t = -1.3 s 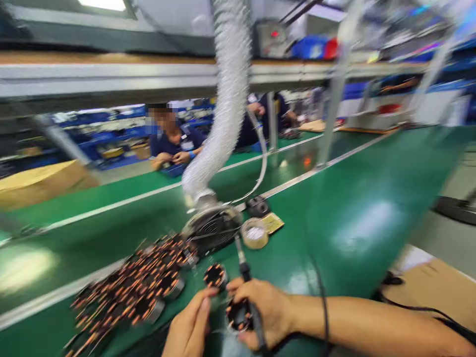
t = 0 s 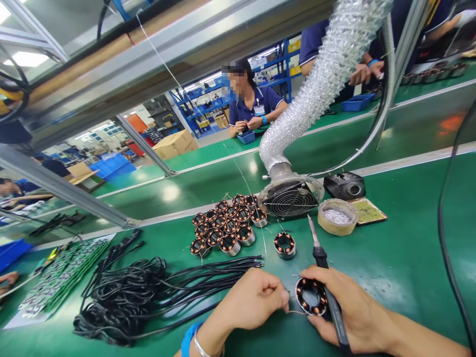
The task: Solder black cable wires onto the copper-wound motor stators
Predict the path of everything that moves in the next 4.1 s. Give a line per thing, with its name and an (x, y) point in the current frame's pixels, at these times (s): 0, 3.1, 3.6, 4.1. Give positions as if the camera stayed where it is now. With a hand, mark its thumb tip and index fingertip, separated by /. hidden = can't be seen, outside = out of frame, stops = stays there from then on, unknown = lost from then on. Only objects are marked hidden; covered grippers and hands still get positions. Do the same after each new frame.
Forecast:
soldering iron: (326, 278) hidden hidden (346, 264)
copper-wound motor stator: (312, 296) hidden hidden (324, 286)
black cable: hidden (210, 295) (197, 302) (213, 280)
left hand: (296, 297)/(288, 313) (238, 278)/(240, 278) (213, 271)/(215, 278) (245, 270)/(234, 275)

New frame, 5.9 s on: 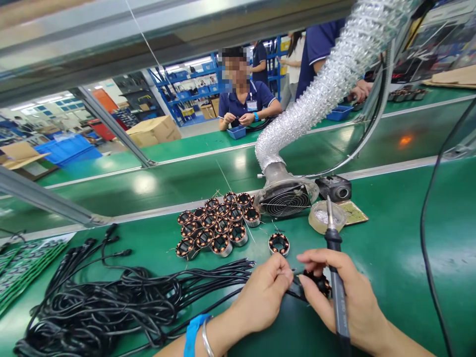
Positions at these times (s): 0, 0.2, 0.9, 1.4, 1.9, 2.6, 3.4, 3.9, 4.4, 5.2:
soldering iron: (337, 278) (313, 281) (346, 277) (391, 293) (394, 293) (384, 305) (389, 302) (334, 289) (329, 289) (353, 300)
right hand: (304, 276)/(303, 260) (300, 274)/(288, 271) (320, 263)/(310, 252) (364, 279)/(358, 274) (358, 274)/(354, 274) (350, 289)/(343, 283) (357, 288)/(353, 275) (311, 269)/(296, 262) (309, 276)/(296, 267) (326, 279)/(314, 266)

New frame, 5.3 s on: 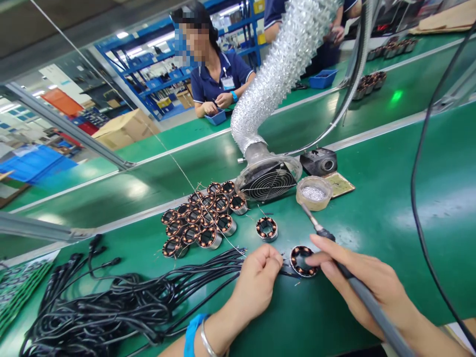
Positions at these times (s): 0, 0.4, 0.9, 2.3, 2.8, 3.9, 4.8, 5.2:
soldering iron: (356, 284) (377, 284) (374, 300) (376, 314) (372, 320) (374, 314) (344, 281) (328, 284)
right hand: (325, 264)/(310, 244) (343, 270)/(330, 265) (339, 286)/(323, 275) (357, 299)/(335, 288) (352, 301)/(331, 293) (358, 300)/(337, 288) (317, 263)/(303, 253) (306, 267)/(289, 266)

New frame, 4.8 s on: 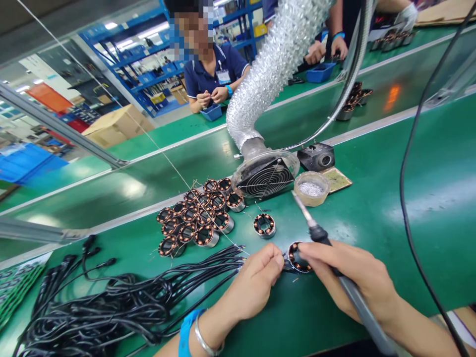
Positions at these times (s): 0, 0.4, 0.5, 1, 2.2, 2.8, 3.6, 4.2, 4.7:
soldering iron: (342, 278) (326, 280) (321, 283) (322, 282) (375, 316) (385, 338) outside outside (406, 281)
left hand: (282, 255)/(278, 274) (284, 259)/(280, 273) (283, 258)/(279, 272) (291, 253)/(279, 269) (286, 263)/(283, 279) (284, 266)/(281, 279) (288, 260)/(280, 282) stops
right hand: (315, 260)/(301, 250) (304, 264)/(287, 263) (304, 269)/(287, 263) (303, 266)/(290, 258) (351, 301)/(329, 273) (357, 317)/(334, 302) (365, 334)/(337, 316) (367, 335)/(341, 317) (364, 250)/(352, 237)

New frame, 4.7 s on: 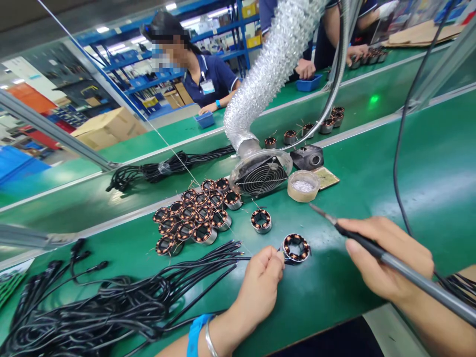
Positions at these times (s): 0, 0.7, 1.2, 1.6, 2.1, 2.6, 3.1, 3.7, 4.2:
soldering iron: (383, 255) (313, 260) (315, 257) (310, 253) (304, 252) (314, 251) (327, 240) (322, 238) (323, 239)
copper-wound motor stator: (296, 248) (293, 250) (294, 246) (293, 244) (290, 249) (301, 253) (325, 281) stops
copper-wound motor stator: (261, 221) (261, 221) (261, 221) (261, 221) (261, 221) (261, 221) (296, 242) (298, 237) (299, 238)
black cable: (225, 275) (222, 278) (219, 279) (219, 280) (220, 283) (254, 298) stops
left hand: (286, 249)/(279, 270) (285, 255)/(277, 257) (281, 247)/(275, 259) (284, 249)/(285, 255) (278, 255)/(286, 261) (252, 229)/(255, 221) (263, 229)/(268, 235) (297, 251)/(284, 249) (296, 243)/(287, 250)
right hand: (349, 234)/(339, 222) (296, 249)/(285, 248) (297, 251)/(286, 247) (296, 250)/(284, 246) (292, 247)/(279, 249) (301, 256)/(290, 241) (303, 250)/(297, 226) (307, 246)/(298, 229) (308, 246)/(297, 228)

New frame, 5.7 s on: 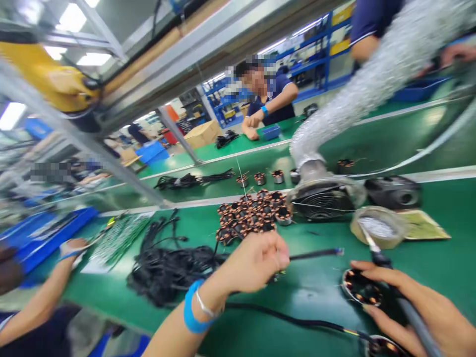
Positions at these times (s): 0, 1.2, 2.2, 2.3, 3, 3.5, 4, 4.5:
soldering iron: (398, 293) (382, 285) (390, 288) (382, 287) (365, 292) (384, 289) (385, 289) (417, 298)
copper-wound motor stator: (362, 288) (364, 279) (368, 276) (366, 278) (364, 277) (362, 276) (362, 275) (365, 271)
black cable: (297, 257) (270, 273) (269, 274) (269, 274) (268, 274) (267, 273) (266, 273) (297, 265)
left hand: (289, 255)/(285, 261) (328, 266)/(333, 279) (330, 265)/(323, 280) (331, 266)/(324, 281) (339, 278)/(339, 289) (337, 276)/(328, 285) (338, 275)/(325, 284) (337, 261)/(325, 265)
right hand: (366, 296)/(360, 275) (347, 275)/(345, 266) (349, 275)/(347, 257) (348, 271)/(346, 255) (344, 279)/(330, 272) (353, 274)/(337, 260) (356, 278)/(339, 259) (375, 270)/(360, 250)

